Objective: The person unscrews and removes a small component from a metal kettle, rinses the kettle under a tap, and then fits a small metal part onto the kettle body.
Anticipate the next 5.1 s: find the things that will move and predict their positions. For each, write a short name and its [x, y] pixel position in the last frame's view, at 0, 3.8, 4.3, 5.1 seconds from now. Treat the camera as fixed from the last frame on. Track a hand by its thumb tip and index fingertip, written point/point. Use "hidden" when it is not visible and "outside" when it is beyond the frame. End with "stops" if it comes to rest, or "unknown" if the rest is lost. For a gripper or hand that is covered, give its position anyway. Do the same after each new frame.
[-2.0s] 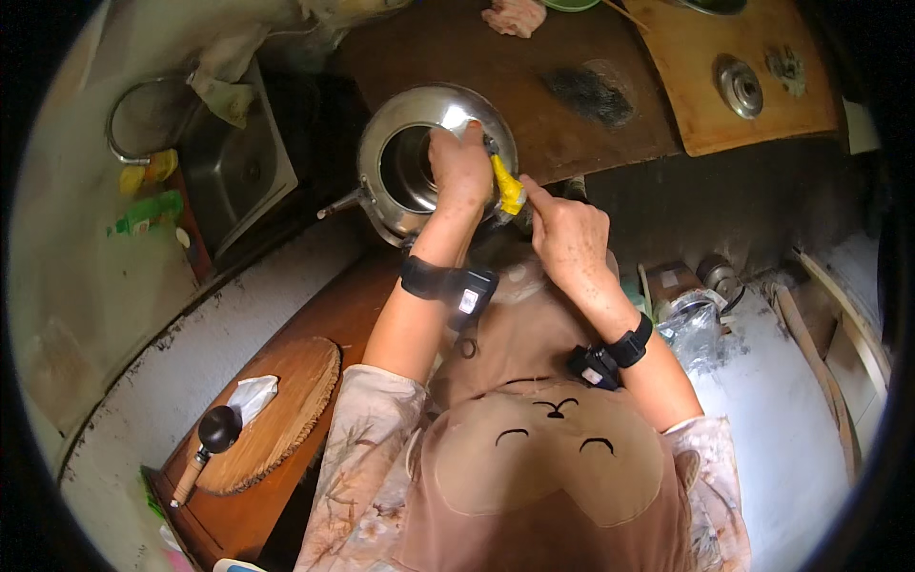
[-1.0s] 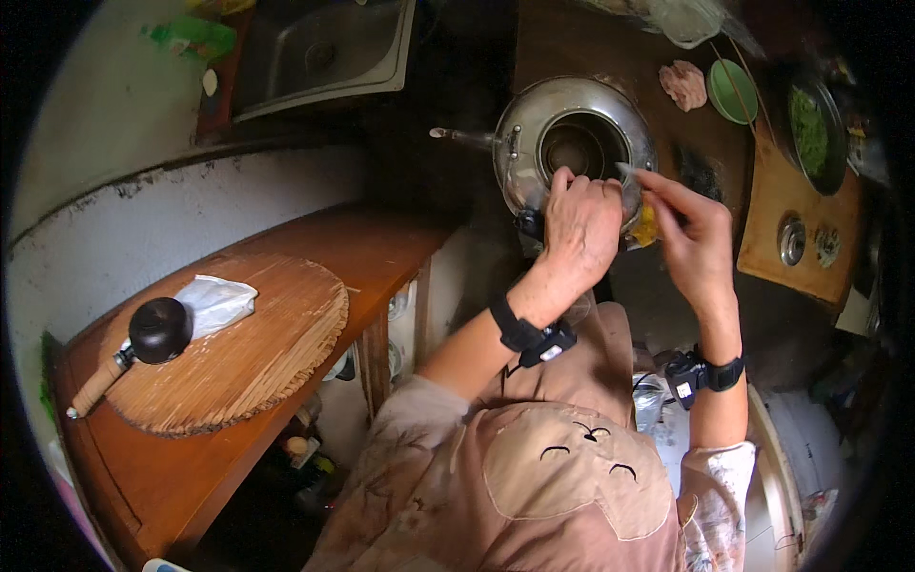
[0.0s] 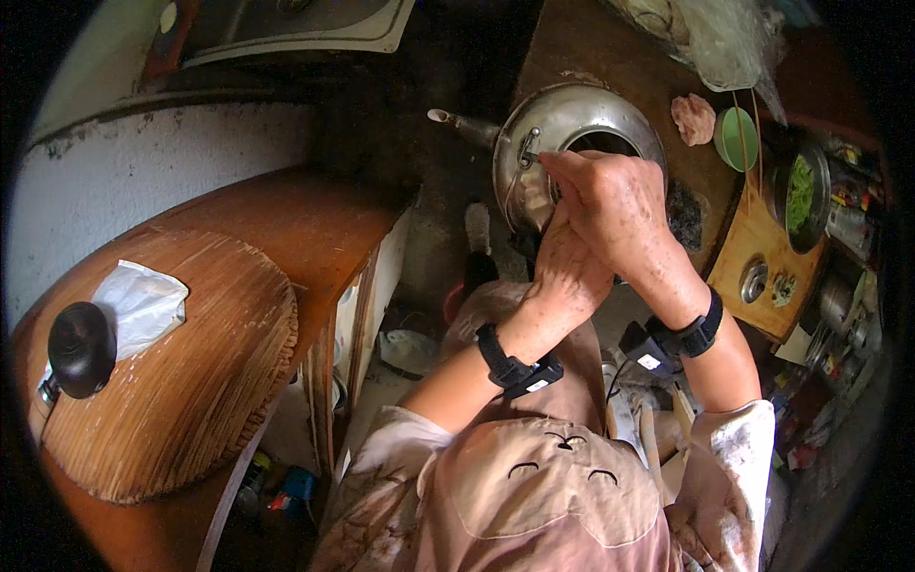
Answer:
small thin metal blade tool: [532, 156] hidden hidden [562, 146]
right hand: [567, 185]/[552, 161] [570, 190]/[544, 144] [567, 200]/[550, 173] [602, 178]/[575, 146]

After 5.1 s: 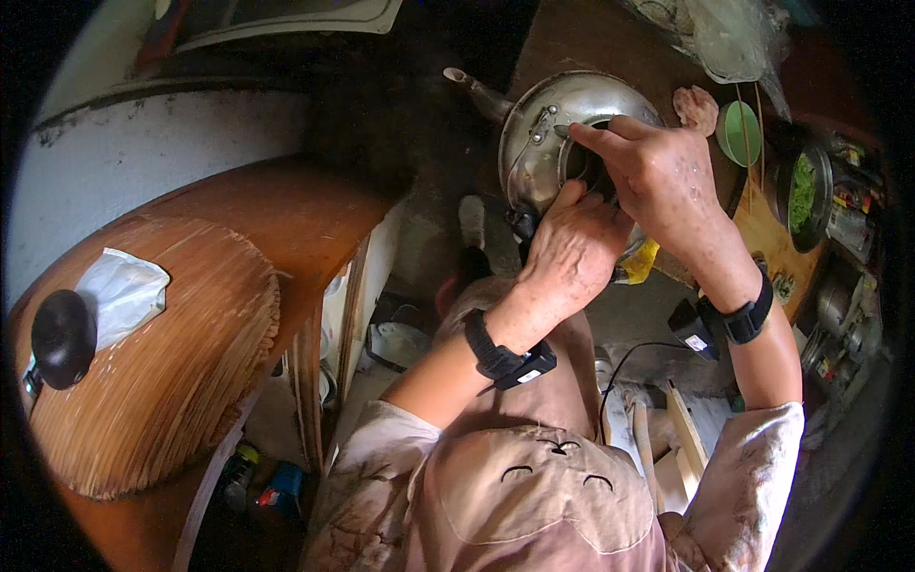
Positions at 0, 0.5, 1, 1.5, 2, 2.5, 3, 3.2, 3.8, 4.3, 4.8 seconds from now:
small thin metal blade tool: [562, 130] [558, 129] [555, 128] [551, 116] [557, 115] [563, 114] [704, 202] [689, 230] [646, 249] [607, 253] [597, 252]
left hand: [614, 238]/[622, 228] [612, 237]/[622, 222] [612, 238]/[617, 234] [605, 233]/[613, 203] [609, 221]/[617, 200] [607, 238]/[613, 227] [609, 271]/[623, 235] [620, 274]/[633, 232] [568, 226]/[592, 205] [576, 257]/[590, 207] [574, 255]/[590, 207]
right hand: [603, 165]/[575, 131] [585, 166]/[563, 135] [602, 163]/[585, 133] [590, 158]/[575, 130] [579, 167]/[563, 132] [608, 145]/[585, 117] [712, 228]/[707, 208] [696, 248]/[691, 229] [658, 270]/[649, 259] [620, 279]/[623, 253] [607, 266]/[601, 252]

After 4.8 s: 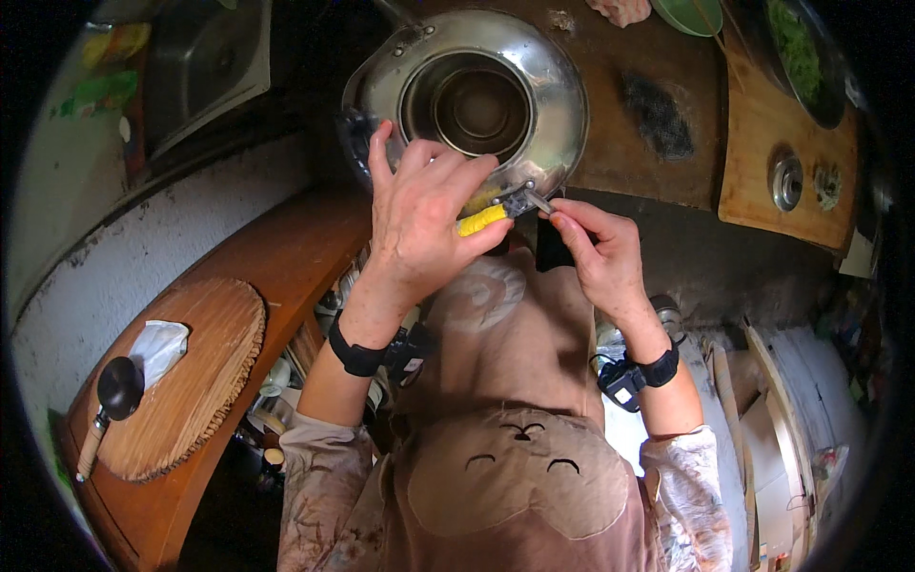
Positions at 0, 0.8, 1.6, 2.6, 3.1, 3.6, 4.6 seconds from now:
small thin metal blade tool: [540, 203] [531, 195] [529, 190] [493, 198] hidden hidden hidden
left hand: [498, 218]/[490, 160] [490, 208]/[485, 155] [480, 211]/[484, 154] [476, 212]/[485, 161] [475, 210]/[483, 166] [477, 213]/[484, 166] [480, 222]/[485, 169]
right hand: [556, 216]/[548, 202] [543, 201]/[535, 192] [582, 203]/[552, 183] [569, 214]/[524, 192] [575, 215]/[529, 190] [569, 207]/[523, 189] [560, 219]/[514, 195]

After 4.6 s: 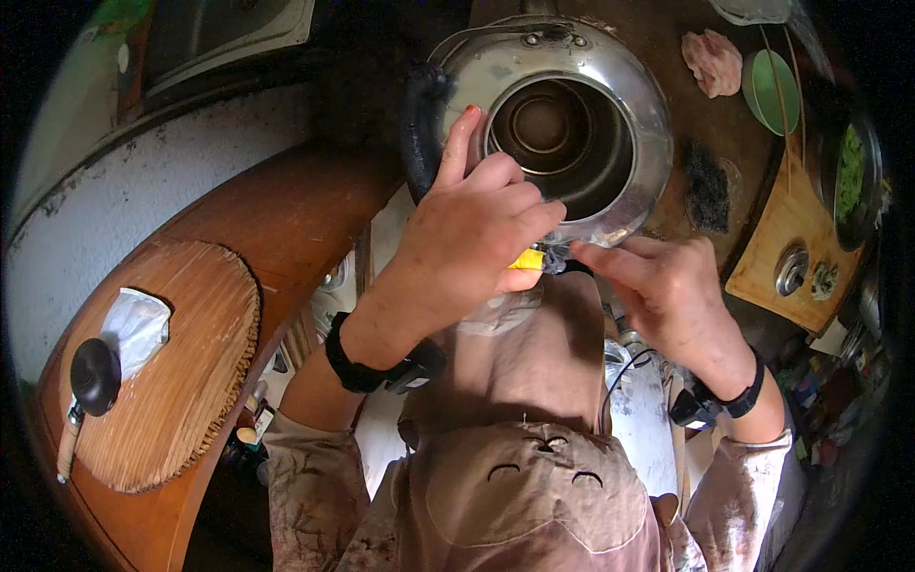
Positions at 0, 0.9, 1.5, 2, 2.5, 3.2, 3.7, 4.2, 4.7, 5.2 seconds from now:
steel kettle with yellow-taped handle: [550, 137] [549, 135] [552, 129] [559, 127] [556, 122] [563, 119] stops
small thin metal blade tool: hidden [552, 244] [582, 252] [582, 245] [580, 230] [589, 205] [596, 219] [608, 225] [600, 192] [613, 218]
left hand: [530, 260]/[554, 212] [523, 245]/[544, 209] [533, 241]/[554, 200] [544, 244]/[556, 194] [545, 238]/[556, 184] [551, 211]/[552, 154] [558, 214]/[557, 159] [570, 222]/[568, 170] [570, 218]/[568, 167] [570, 216]/[565, 163]
right hand: [611, 283]/[577, 250] [605, 281]/[575, 250] [600, 283]/[597, 256] [591, 273]/[593, 245] [589, 258]/[588, 230] [606, 224]/[599, 204] [599, 250]/[596, 232] [615, 245]/[614, 228] [617, 226]/[614, 219] [622, 234]/[621, 219]

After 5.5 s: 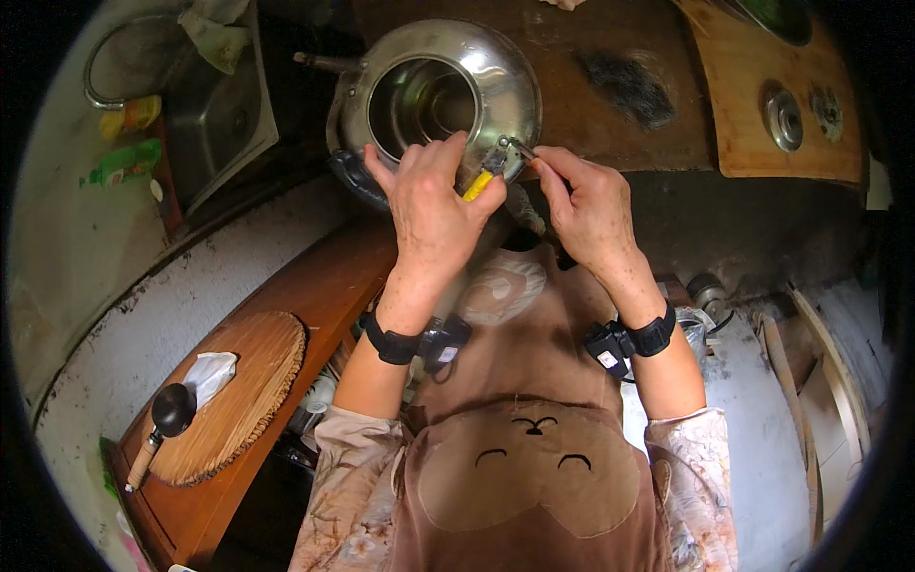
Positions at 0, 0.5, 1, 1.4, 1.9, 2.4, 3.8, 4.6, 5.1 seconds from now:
steel kettle with yellow-taped handle: [437, 104] [442, 110] [454, 113] [458, 115] [458, 114] [451, 119] [472, 127] [485, 130] [499, 132]
small thin metal blade tool: [523, 150] [533, 155] [509, 178] [495, 190] [490, 190] [526, 165] [578, 199] [576, 155] [587, 136]
left hand: [492, 177]/[464, 138] [483, 195]/[466, 144] [472, 215]/[459, 153] [483, 222]/[466, 165] [481, 222]/[465, 165] [454, 234]/[401, 205] [531, 157]/[513, 165] [534, 143]/[514, 160] [551, 134]/[530, 140]
right hand: [540, 166]/[536, 156] [554, 162]/[547, 150] [549, 190]/[530, 175] [538, 204]/[522, 187] [538, 195]/[501, 184] [549, 164]/[529, 153] [590, 225]/[587, 210] [597, 178]/[596, 169] [606, 176]/[600, 148]

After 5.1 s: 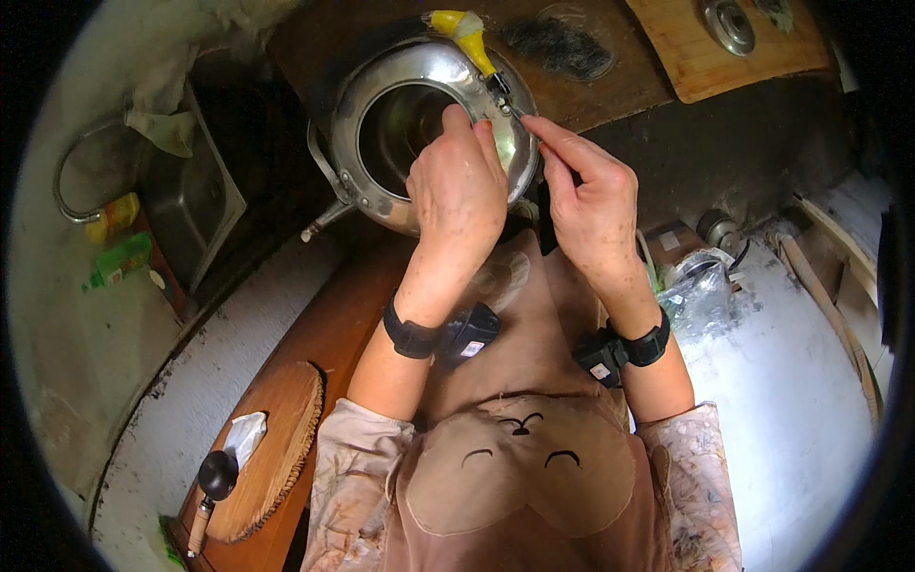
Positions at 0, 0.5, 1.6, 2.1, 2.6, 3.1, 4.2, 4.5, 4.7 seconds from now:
small thin metal blade tool: [516, 113] [516, 105] [517, 105] [541, 107] [505, 95] [518, 89] [517, 97] [557, 64] [540, 99]
left hand: [482, 123]/[465, 136] [491, 119]/[475, 131] [492, 119]/[476, 131] [493, 109]/[476, 118] [490, 107]/[485, 108] stops
right hand: [550, 147]/[534, 120] [554, 137]/[533, 108] [555, 129]/[534, 106] [571, 136]/[556, 108] [547, 126]/[527, 99] [553, 125]/[530, 96] [556, 125]/[526, 93] [579, 93]/[561, 71] [571, 119]/[554, 97]

